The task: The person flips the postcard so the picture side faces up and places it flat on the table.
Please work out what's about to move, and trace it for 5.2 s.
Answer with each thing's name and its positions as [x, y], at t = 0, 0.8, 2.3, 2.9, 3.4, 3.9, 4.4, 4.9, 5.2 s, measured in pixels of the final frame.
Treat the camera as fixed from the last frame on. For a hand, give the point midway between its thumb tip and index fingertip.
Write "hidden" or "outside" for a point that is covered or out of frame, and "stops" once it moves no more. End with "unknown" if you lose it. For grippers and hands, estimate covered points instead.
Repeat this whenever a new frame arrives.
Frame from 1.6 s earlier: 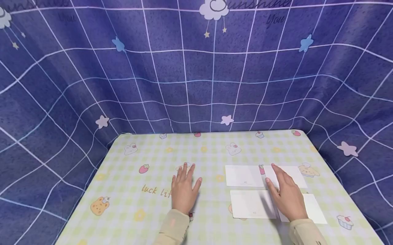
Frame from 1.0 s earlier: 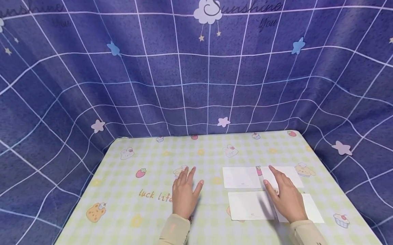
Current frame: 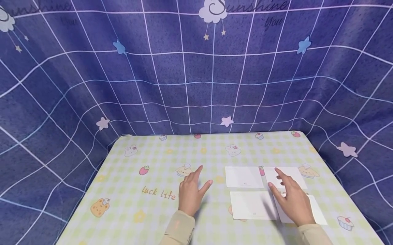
left hand: [203, 173] [212, 177] [226, 194] [229, 197] [230, 199] [231, 201] stops
right hand: [268, 176] [267, 178] [265, 186] [262, 191] [261, 194] [260, 196] [260, 198] stops

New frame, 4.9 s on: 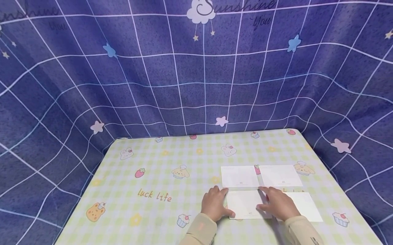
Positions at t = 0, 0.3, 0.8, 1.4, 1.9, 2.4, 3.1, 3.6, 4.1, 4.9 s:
left hand: [227, 203] [227, 203] [226, 204] [226, 203] [227, 202] [227, 202] [226, 206] [225, 209] [225, 207] [219, 200]
right hand: [254, 197] [254, 198] [255, 198] [256, 198] [258, 196] [258, 199] [258, 198] [259, 203] [262, 205] [257, 201]

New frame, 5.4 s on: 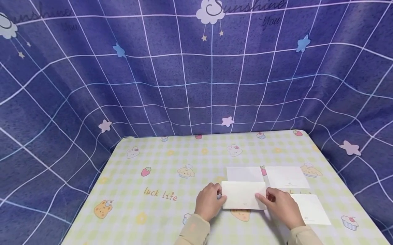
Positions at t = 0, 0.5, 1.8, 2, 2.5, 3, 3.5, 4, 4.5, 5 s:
white and navy postcard with Chinese text: [244, 195] [238, 193] [226, 191] [226, 191] [226, 187] [228, 191] stops
left hand: [220, 196] [213, 195] [202, 195] [202, 194] [202, 193] [205, 193] [203, 192] [202, 193] [208, 192] [207, 194]
right hand: [257, 198] [252, 196] [240, 194] [241, 192] [250, 189] [244, 191] [243, 197] stops

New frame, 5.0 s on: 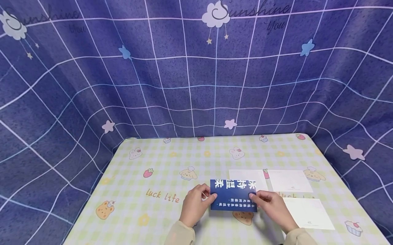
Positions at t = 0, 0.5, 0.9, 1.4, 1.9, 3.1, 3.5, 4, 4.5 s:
white and navy postcard with Chinese text: [233, 195] [233, 195] [231, 195] [224, 196] [215, 196] [192, 202] [186, 204] [184, 207] [183, 207]
left hand: [210, 196] [210, 196] [207, 195] [201, 196] [193, 197] [171, 203] [165, 205] [162, 207] [161, 207]
right hand: [248, 199] [248, 200] [245, 200] [238, 200] [229, 201] [206, 208] [199, 210] [195, 211] [196, 212]

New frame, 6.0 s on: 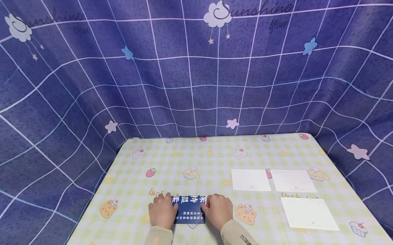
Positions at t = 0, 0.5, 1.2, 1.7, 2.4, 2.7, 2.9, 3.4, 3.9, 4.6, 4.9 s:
left hand: [170, 201] [180, 198] [193, 195] [201, 195] [217, 198] [223, 198] [226, 199] [231, 200] [237, 202] [248, 203] [255, 204]
right hand: [200, 208] [207, 202] [218, 197] [228, 197] [241, 197] [248, 197] [252, 198] [262, 197] [277, 196] [296, 198] [302, 200]

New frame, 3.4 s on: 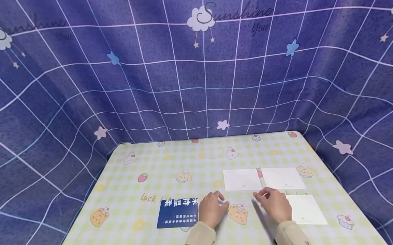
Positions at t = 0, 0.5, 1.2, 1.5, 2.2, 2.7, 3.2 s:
left hand: [223, 201] [229, 202] [239, 203] [246, 204] [262, 210] [268, 214] [274, 218]
right hand: [253, 196] [267, 195] [286, 196] [292, 197] [303, 200] [310, 203] [312, 207]

